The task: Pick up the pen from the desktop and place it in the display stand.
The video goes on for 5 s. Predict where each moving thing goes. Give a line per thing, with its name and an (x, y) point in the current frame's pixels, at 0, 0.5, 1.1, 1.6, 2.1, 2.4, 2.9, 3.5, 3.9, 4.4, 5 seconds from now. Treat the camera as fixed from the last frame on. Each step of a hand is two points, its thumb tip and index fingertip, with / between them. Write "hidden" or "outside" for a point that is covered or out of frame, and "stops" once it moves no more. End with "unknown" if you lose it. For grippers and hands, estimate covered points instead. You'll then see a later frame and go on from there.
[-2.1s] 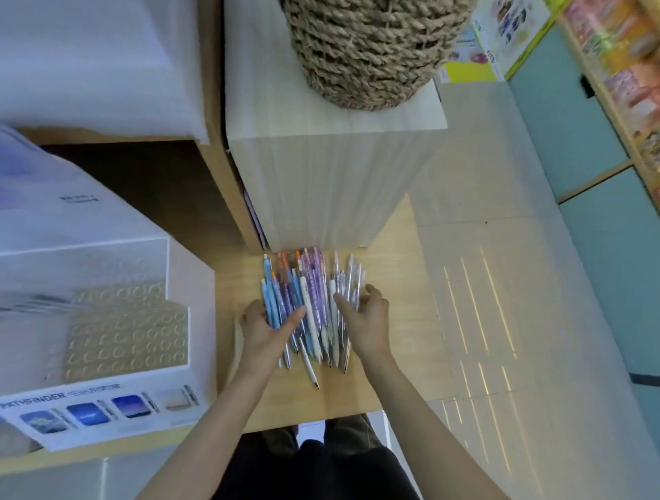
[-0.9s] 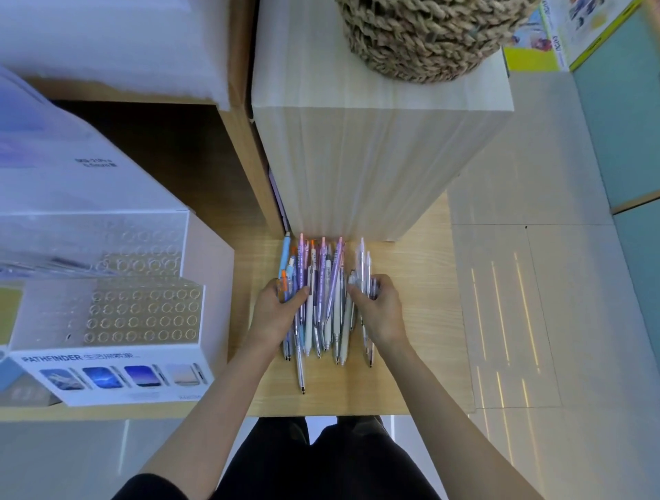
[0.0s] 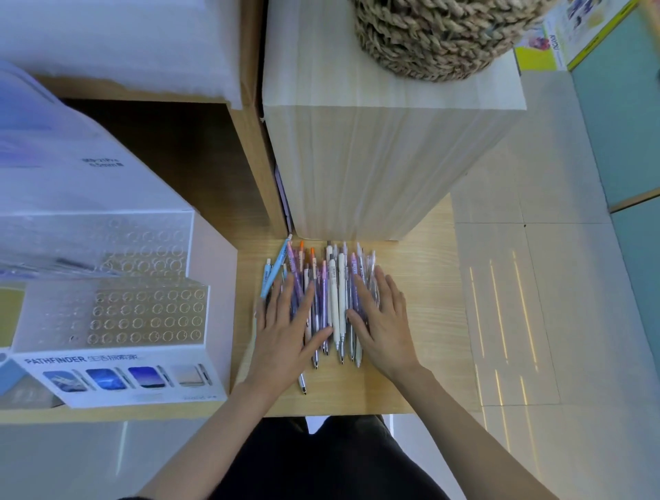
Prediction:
bunch of mostly light blue pens: (280, 294) (276, 297) (275, 302) (290, 304) (290, 308) (290, 307) (286, 332) (32, 485) outside outside outside
bunch of clear gel pens: (368, 283) (378, 288) (382, 295) (361, 287) (367, 281) (366, 285) (347, 307) (142, 403) outside outside outside
blue pen with orange top: hidden hidden hidden hidden (285, 268) (281, 264) (281, 280) outside outside outside outside
left hand: (331, 327)/(308, 278) (308, 324)/(303, 289) (272, 307)/(260, 302) (318, 281)/(283, 282) (301, 282)/(299, 291) (301, 278)/(304, 282) (308, 289)/(302, 295) (42, 418)/(61, 409) outside outside outside
right hand: (350, 307)/(358, 272) (359, 322)/(381, 288) (388, 296)/(398, 283) (338, 276)/(353, 289) (348, 275)/(350, 275) (336, 271)/(342, 289) (317, 294)/(304, 293) (98, 390)/(88, 411) outside outside outside

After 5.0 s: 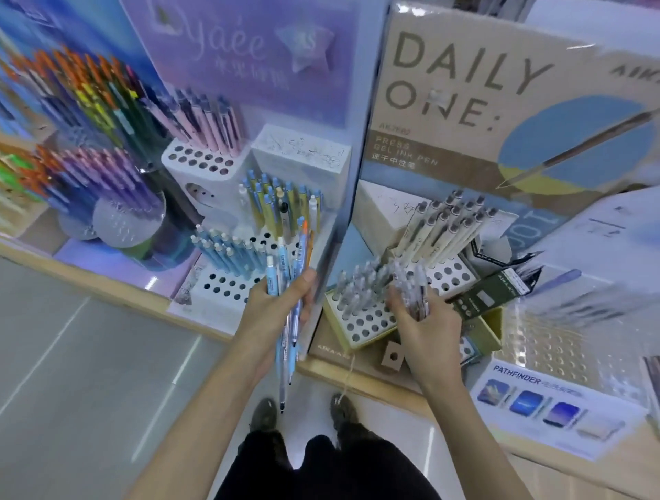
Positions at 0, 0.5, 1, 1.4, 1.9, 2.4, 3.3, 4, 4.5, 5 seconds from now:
bunch of mostly light blue pens: (286, 309) (264, 298) (301, 291) (323, 290) (321, 294) (306, 296) (297, 299) (302, 294) (308, 301) (322, 309)
bunch of clear gel pens: (412, 293) (397, 293) (404, 311) (391, 314) (409, 313) (445, 314) (403, 298) (409, 284) (394, 287) (413, 295)
blue pen with orange top: (301, 263) (292, 257) (330, 254) (353, 247) (352, 249) (332, 250) (318, 257) (323, 251) (332, 258) (344, 274)
left hand: (318, 272)/(313, 292) (301, 276)/(297, 282) (349, 278)/(351, 269) (373, 277)/(361, 267) (376, 276)/(369, 266) (350, 274)/(339, 265) (333, 281)/(325, 273) (337, 273)/(330, 267) (345, 282)/(338, 274) (365, 294)/(350, 279)
right hand: (391, 289)/(396, 304) (373, 286)/(376, 300) (384, 293)/(387, 283) (362, 299)/(364, 282) (389, 303)/(383, 289) (418, 284)/(418, 277) (377, 296)/(377, 302) (389, 275)/(391, 299) (377, 284)/(378, 288) (394, 298)/(389, 287)

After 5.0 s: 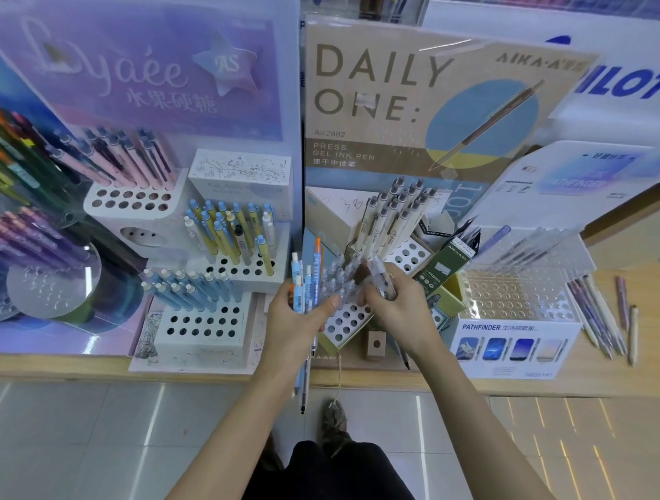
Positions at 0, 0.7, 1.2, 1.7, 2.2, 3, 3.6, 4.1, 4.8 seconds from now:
bunch of mostly light blue pens: (303, 320) (296, 313) (290, 315) (289, 314) (291, 307) (299, 321) (282, 311) (276, 312) (272, 313)
bunch of clear gel pens: (383, 282) (408, 284) (372, 276) (380, 280) (410, 282) (433, 276) (393, 263) (380, 268) (384, 261)
blue pen with orange top: (316, 280) (307, 270) (302, 270) (301, 269) (305, 260) (322, 275) (298, 263) (292, 264) (285, 268)
left hand: (340, 293)/(322, 284) (330, 283)/(312, 283) (323, 283)/(307, 279) (322, 284)/(306, 280) (325, 278)/(311, 274) (337, 298)/(330, 289) (315, 282)/(305, 279) (311, 284)/(300, 279) (304, 285)/(292, 281)
right hand: (366, 290)/(360, 280) (382, 276)/(377, 276) (352, 277)/(359, 284) (356, 281)/(357, 283) (389, 251)/(375, 272) (395, 256)/(389, 261) (373, 263)/(386, 276) (364, 269)/(373, 276) (369, 266)/(378, 283)

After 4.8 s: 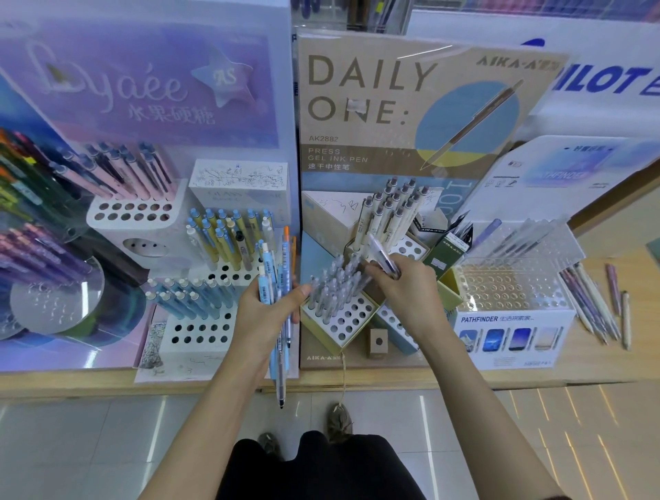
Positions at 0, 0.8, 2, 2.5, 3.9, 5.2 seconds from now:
bunch of mostly light blue pens: (276, 314) (277, 318) (253, 355) (239, 355) (244, 350) (184, 380)
bunch of clear gel pens: (382, 259) (392, 254) (388, 292) (351, 310) hidden hidden
blue pen with orange top: (287, 270) (289, 270) (266, 303) (248, 303) (250, 298) (186, 322)
left hand: (306, 286)/(294, 282) (309, 287)/(298, 283) (288, 318)/(276, 316) (269, 315)/(260, 317) (271, 311)/(263, 311) (219, 335)/(205, 337)
right hand: (368, 264)/(378, 281) (368, 257)/(365, 264) (353, 299)/(364, 300) (330, 314)/(354, 327) (350, 313)/(356, 325) (176, 312)/(194, 310)

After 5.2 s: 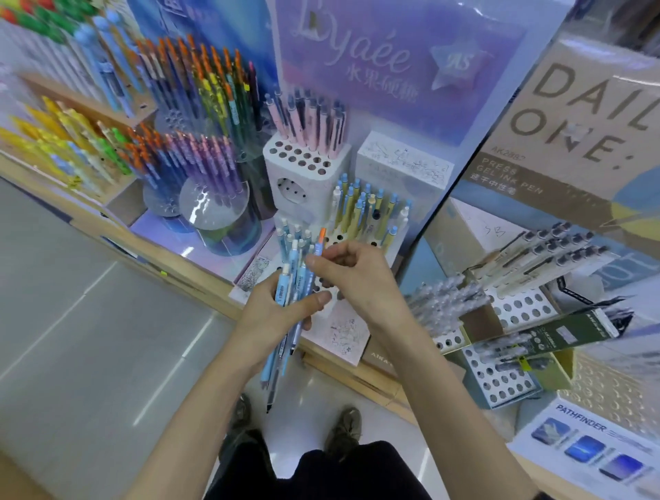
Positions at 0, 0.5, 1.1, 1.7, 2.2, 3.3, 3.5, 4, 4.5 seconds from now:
bunch of mostly light blue pens: (286, 314) (107, 266) (39, 191) (53, 155) (37, 152) (79, 160) (90, 166) (71, 170) (100, 174)
blue pen with orange top: (312, 268) (148, 183) (145, 170) (142, 173) (148, 178) (113, 156) hidden hidden hidden
clear gel pen: hidden hidden hidden hidden hidden (91, 174) (121, 166) (113, 137) (173, 175)
light blue pen: hidden hidden hidden hidden hidden hidden hidden (76, 172) (145, 188)
left hand: (327, 293)/(315, 288) (135, 229)/(119, 242) (65, 155)/(69, 176) (89, 128)/(72, 138) (68, 127)/(66, 146) (94, 116)/(108, 137) (112, 139)/(115, 138) (100, 139)/(114, 149) (133, 159)/(134, 165)
right hand: (305, 255)/(318, 261) (175, 174)/(169, 181) (163, 175)/(167, 174) (157, 182)/(163, 178) (163, 181)/(169, 185) (89, 176)/(85, 178) (116, 174)/(101, 163) (98, 131)/(93, 142) (172, 161)/(163, 161)

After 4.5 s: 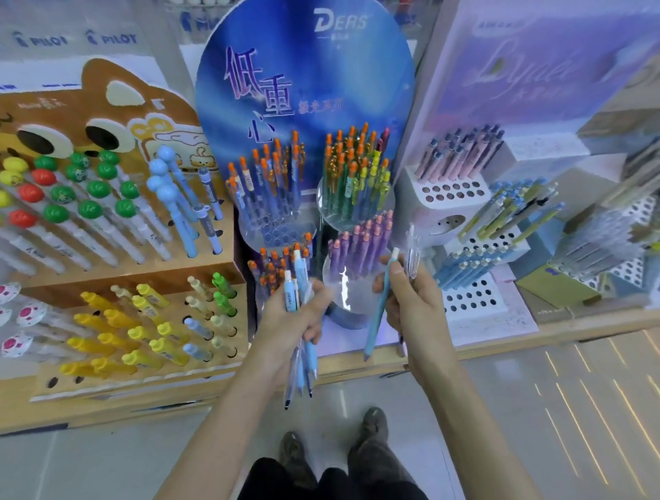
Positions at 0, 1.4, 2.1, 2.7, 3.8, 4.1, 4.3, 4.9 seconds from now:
bunch of mostly light blue pens: (299, 325) (399, 339) (332, 342) (248, 388) (241, 383) (241, 381) (239, 380) (295, 372)
second blue pen with orange top: hidden (394, 296) (338, 274) (316, 295) (298, 304) (295, 304) (296, 306) hidden
clear gel pen: (409, 273) (443, 260) (396, 225) (348, 279) (305, 312) (302, 302) (332, 299) (375, 288)
light blue pen: (381, 304) (450, 304) (384, 283) hidden hidden hidden hidden (365, 338)
light blue pen: hidden (407, 324) (345, 329) (255, 366) (247, 352) (246, 350) (245, 349) (319, 350)
left hand: (328, 287)/(322, 292) (419, 320)/(421, 299) (351, 305)/(358, 321) (256, 342)/(264, 351) (245, 337)/(258, 340) (244, 335)/(259, 335) (244, 336)/(259, 339) (319, 324)/(337, 331)
right hand: (391, 262)/(377, 267) (401, 275)/(401, 280) (340, 240)/(359, 256) (320, 276)/(323, 287) (297, 312)/(303, 312) (284, 307)/(303, 314) (299, 305)/(307, 303) (330, 296)/(335, 307)

